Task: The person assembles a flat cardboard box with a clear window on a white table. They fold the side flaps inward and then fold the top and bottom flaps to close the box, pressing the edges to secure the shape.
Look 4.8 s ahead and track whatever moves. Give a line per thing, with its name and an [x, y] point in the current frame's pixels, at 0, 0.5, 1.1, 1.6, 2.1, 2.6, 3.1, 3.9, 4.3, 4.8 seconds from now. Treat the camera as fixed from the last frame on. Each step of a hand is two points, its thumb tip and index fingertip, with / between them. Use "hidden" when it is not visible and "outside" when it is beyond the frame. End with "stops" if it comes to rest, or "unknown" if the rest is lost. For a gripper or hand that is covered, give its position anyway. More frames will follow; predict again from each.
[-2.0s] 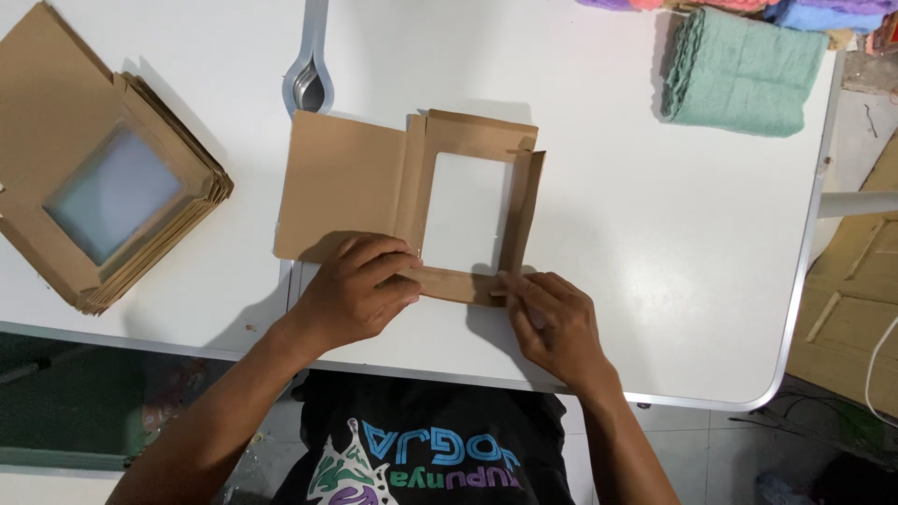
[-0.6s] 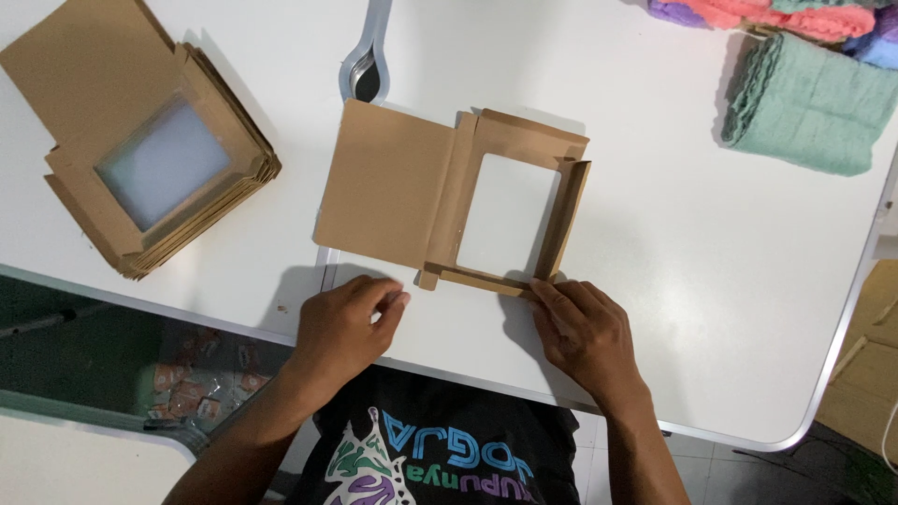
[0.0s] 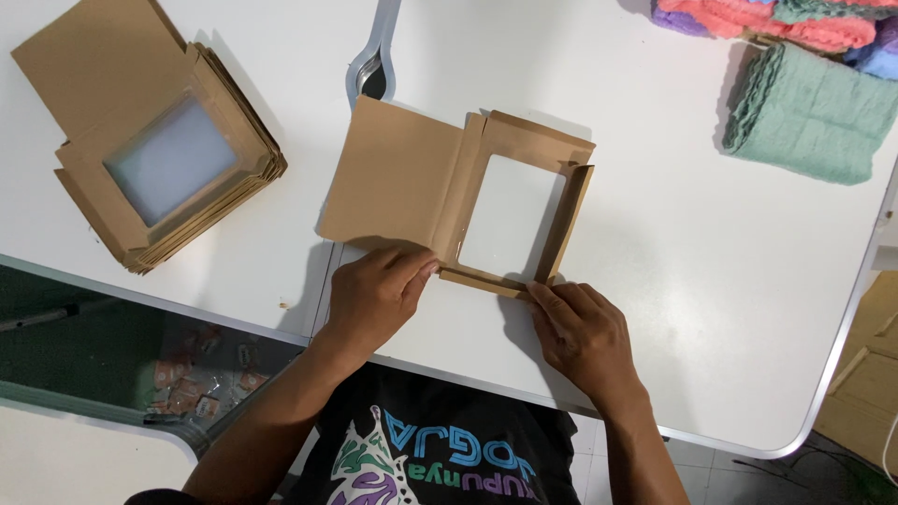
brown cardboard window box: [484, 201] [498, 200] [501, 197] [491, 195] [506, 200] [517, 207] [518, 199] [512, 212] [499, 212] [484, 196]
left hand: [433, 263]/[435, 253] [367, 209]/[329, 171] [382, 258]/[363, 192] [415, 263]/[415, 244] [436, 265]/[432, 244] [441, 270]/[445, 234] [459, 267]/[446, 230] [506, 162]/[486, 94] [469, 217]/[485, 188] [472, 281]/[465, 230]
right hand: [535, 300]/[524, 287] [536, 300]/[526, 286] [536, 301]/[525, 286] [538, 298]/[526, 286] [535, 301]/[524, 284] [536, 302]/[555, 279] [547, 292]/[539, 284] [546, 304]/[544, 312] [477, 341]/[475, 328] [590, 184]/[594, 166]

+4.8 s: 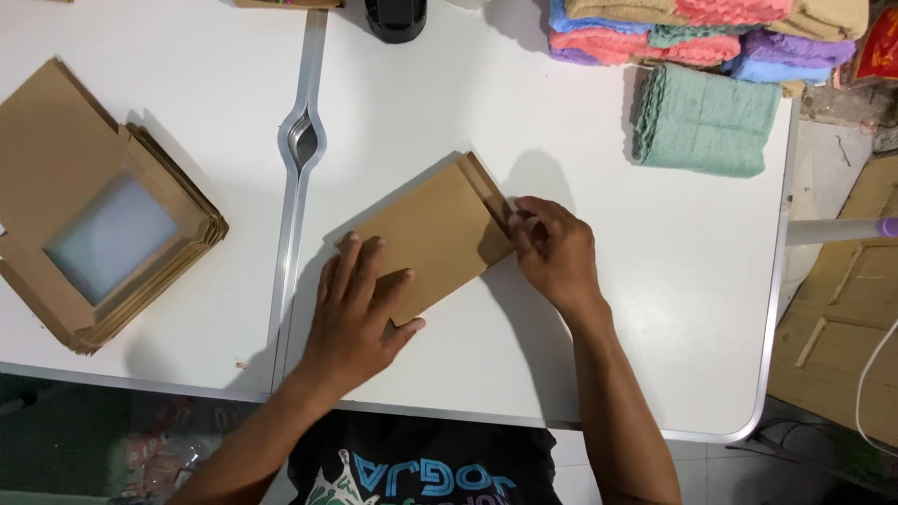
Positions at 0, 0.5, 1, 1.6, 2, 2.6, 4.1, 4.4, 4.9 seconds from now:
left hand: [426, 320]/[411, 274] [416, 309]/[389, 277] [418, 314]/[389, 267] [418, 316]/[390, 268] [420, 312]/[392, 269] [412, 314]/[390, 268] [418, 316]/[389, 268] [417, 315]/[392, 272] [418, 320]/[390, 280]
right hand: [517, 219]/[518, 203] [498, 214]/[498, 205] [483, 189]/[482, 181] [510, 193]/[499, 182] [492, 293]/[485, 266] [501, 289]/[514, 243] [500, 289]/[509, 250] [497, 288]/[516, 250] [485, 286]/[477, 278]

